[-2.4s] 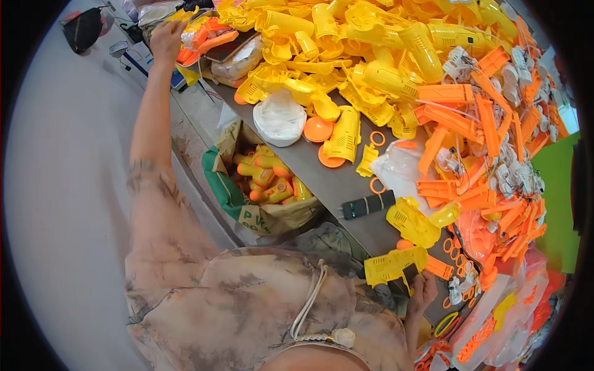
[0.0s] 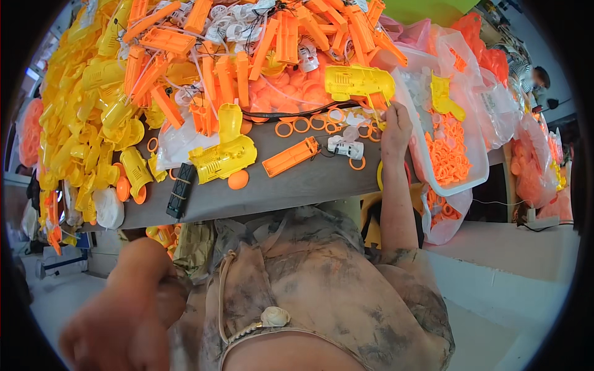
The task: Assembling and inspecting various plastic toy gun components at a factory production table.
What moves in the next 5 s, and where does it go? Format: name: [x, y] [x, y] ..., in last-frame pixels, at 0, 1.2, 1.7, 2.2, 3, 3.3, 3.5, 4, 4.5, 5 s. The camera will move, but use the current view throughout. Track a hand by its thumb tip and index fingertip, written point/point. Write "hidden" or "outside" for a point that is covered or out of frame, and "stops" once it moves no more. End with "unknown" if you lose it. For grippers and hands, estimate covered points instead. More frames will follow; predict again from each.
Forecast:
yellow toy gun shell with loop guard: [359, 83] [319, 82] stops
yellow toy gun half shell: [445, 100] [460, 86] [336, 197] [317, 156] [305, 164] stops
orange battery compartment: [291, 157] [303, 152] [302, 143] [301, 130] [307, 127] [311, 116] [315, 114] [316, 119] [318, 123] [308, 122]
white motor and pump unit with tube: [345, 147] [345, 147] [345, 147] [348, 142] [348, 139] [349, 139] [351, 140] [356, 139] [353, 146] [346, 148]
left hand: outside [300, 175]/[298, 145] [289, 159]/[295, 140] [293, 146]/[293, 124] [303, 141]/[298, 123] [308, 129]/[302, 115] [313, 126]/[308, 114] [305, 119]/[303, 114] [307, 125]/[306, 120] [296, 123]/[296, 119]
right hand: [392, 108]/[387, 104] [458, 95]/[459, 89] [345, 231]/[342, 218] [299, 182]/[302, 172] [336, 138]/[335, 125] [342, 133]/[346, 126] [345, 131]/[350, 124] [362, 130]/[353, 109] [358, 139]/[353, 130] [344, 143]/[340, 128]

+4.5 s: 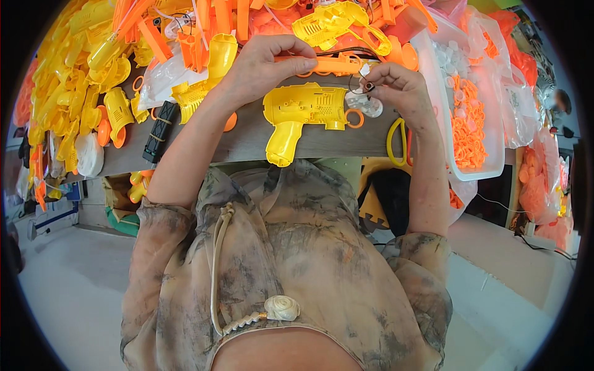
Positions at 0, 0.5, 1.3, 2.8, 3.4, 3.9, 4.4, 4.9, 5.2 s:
yellow toy gun half shell: [303, 108] [303, 108] [303, 108] [278, 117] [281, 115] [282, 118] [284, 119] [286, 120] [289, 120]
orange battery compartment: [325, 65] [314, 63] [289, 81] [289, 99] [290, 98] [291, 98] stops
left hand: [311, 64]/[311, 60] [299, 62]/[300, 58] [284, 95]/[282, 76] [275, 122]/[274, 101] [277, 123]/[276, 100] [279, 122]/[276, 100] stops
right hand: [372, 92]/[367, 81] [355, 94]/[352, 76] [336, 107]/[334, 95] [309, 114]/[308, 102] [312, 115]/[313, 101] [315, 113]/[316, 102] stops

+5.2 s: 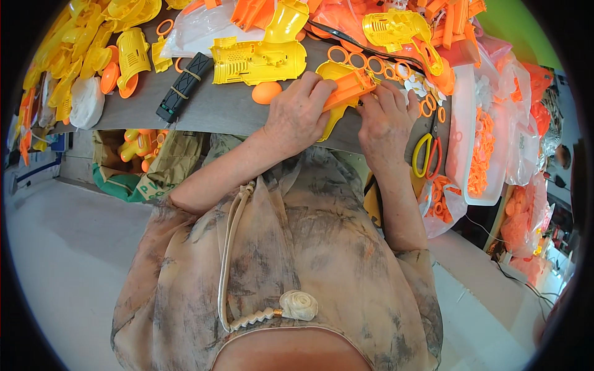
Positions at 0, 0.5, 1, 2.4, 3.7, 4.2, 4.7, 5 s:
yellow toy gun half shell: [336, 109] [338, 73] [339, 74] [356, 89] [365, 74] stops
orange battery compartment: [347, 89] [346, 89] [343, 88] [322, 87] [330, 87] [337, 72] [337, 72] [324, 90]
white motor and pump unit with tube: hidden [406, 100] [406, 100] [379, 91] [379, 94] [380, 93] [389, 91] [390, 93]
left hand: [324, 109]/[332, 89] [333, 108]/[333, 89] [334, 112]/[332, 84] [318, 110]/[318, 85] [332, 128]/[345, 110] [349, 119]/[354, 106] [359, 110]/[356, 92] [356, 113]/[366, 93]
right hand: [364, 108]/[365, 96] [349, 118]/[360, 95] [351, 112]/[358, 92] [369, 103]/[382, 77] [365, 105]/[380, 78] [370, 107]/[386, 80] [369, 104]/[370, 98] [374, 111]/[373, 108]

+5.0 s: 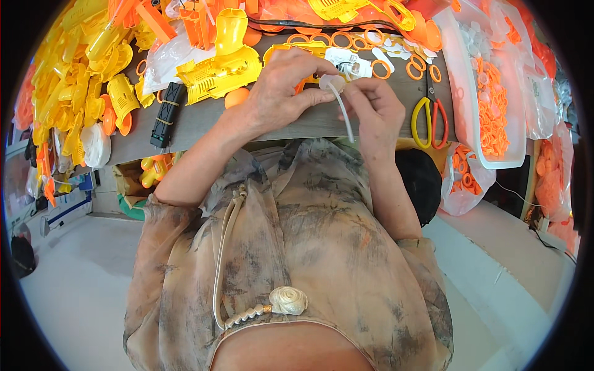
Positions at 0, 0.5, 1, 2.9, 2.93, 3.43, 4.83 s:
yellow toy gun half shell: [306, 51] [331, 77] [333, 79] [317, 77] [317, 76] [316, 77] [313, 80]
orange battery compartment: [291, 82] [283, 117] [282, 117] [285, 103] [285, 103] [284, 105] [280, 109]
white motor and pump unit with tube: [347, 63] [345, 59] [343, 60] [325, 43] stops
left hand: [328, 95]/[331, 72] [329, 87]/[343, 72] [328, 85]/[340, 74] [332, 62]/[338, 51] [333, 62]/[338, 51] [330, 62]/[336, 51] [328, 68]/[335, 50]
right hand: [350, 89]/[349, 85] [357, 73]/[365, 58] [351, 76]/[351, 56] [352, 76]/[356, 57] [351, 76]/[356, 57] [345, 76]/[351, 58] [341, 75]/[348, 60]

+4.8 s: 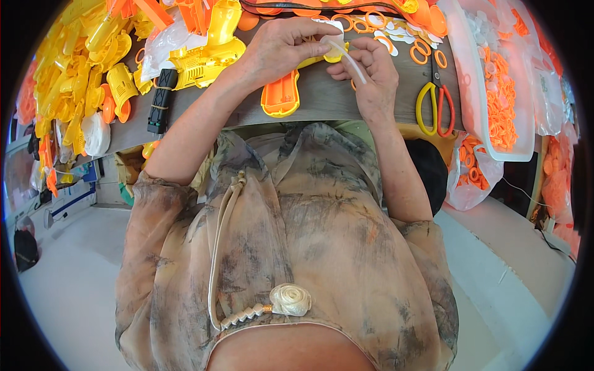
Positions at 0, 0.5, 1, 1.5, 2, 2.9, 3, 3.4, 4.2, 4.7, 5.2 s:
yellow toy gun half shell: [313, 60] [311, 59] [302, 60] [303, 62] [295, 50] [305, 55] [305, 56] [304, 56] [307, 67] stops
orange battery compartment: [280, 93] [284, 94] [275, 93] [277, 95] [281, 112] [273, 76] [273, 76] [273, 76] [271, 98] stops
white motor and pump unit with tube: [327, 28] [328, 29] [320, 27] [321, 27] [315, 32] [328, 33] [329, 32] [326, 39] stops
left hand: [330, 50]/[337, 32] [330, 53]/[335, 37] [315, 51]/[326, 35] [321, 51]/[331, 38] [307, 79]/[333, 63] [293, 97]/[291, 39] [292, 96]/[290, 38] [289, 94]/[291, 36] [318, 56]/[319, 24] [310, 49]/[315, 26] [311, 56]/[323, 31]
right hand: [344, 58]/[351, 43] [343, 57]/[347, 41] [338, 55]/[339, 41] [340, 55]/[342, 39] [358, 61]/[357, 47] [345, 36]/[346, 30] [346, 35]/[348, 28] [343, 43]/[344, 35] [341, 40]/[340, 32] [339, 42]/[337, 32] [336, 43]/[335, 32]

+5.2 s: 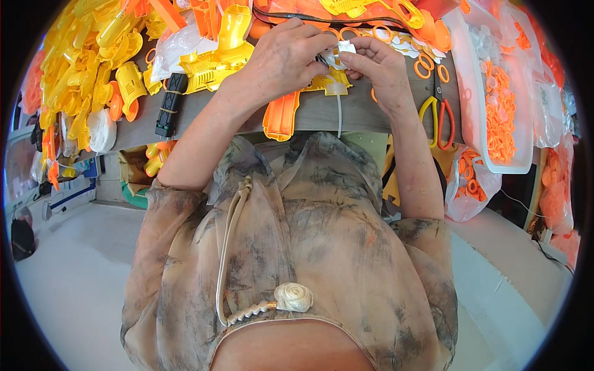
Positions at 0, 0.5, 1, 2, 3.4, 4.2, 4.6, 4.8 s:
yellow toy gun half shell: [317, 83] [317, 83] [322, 74] [320, 55] [313, 68] [308, 73] [315, 75] [317, 74]
orange battery compartment: [281, 112] [281, 112] [284, 105] [271, 101] [271, 116] [290, 101] [295, 109] [297, 110]
white motor and pump unit with tube: [338, 54] [329, 51] [318, 43] [292, 48] [290, 64] [330, 53] stops
left hand: [320, 67]/[332, 44] [316, 68]/[327, 33] [310, 65]/[314, 27] [279, 63]/[290, 29] [274, 80]/[286, 40] [298, 69]/[306, 41] [311, 95]/[315, 58] [314, 94]/[316, 59]
right hand: [344, 56]/[343, 45] [351, 93]/[356, 40] [339, 90]/[338, 30] [318, 87]/[325, 27] [301, 110]/[325, 41] [367, 83]/[373, 47] [355, 111]/[357, 95] [364, 109]/[367, 96]

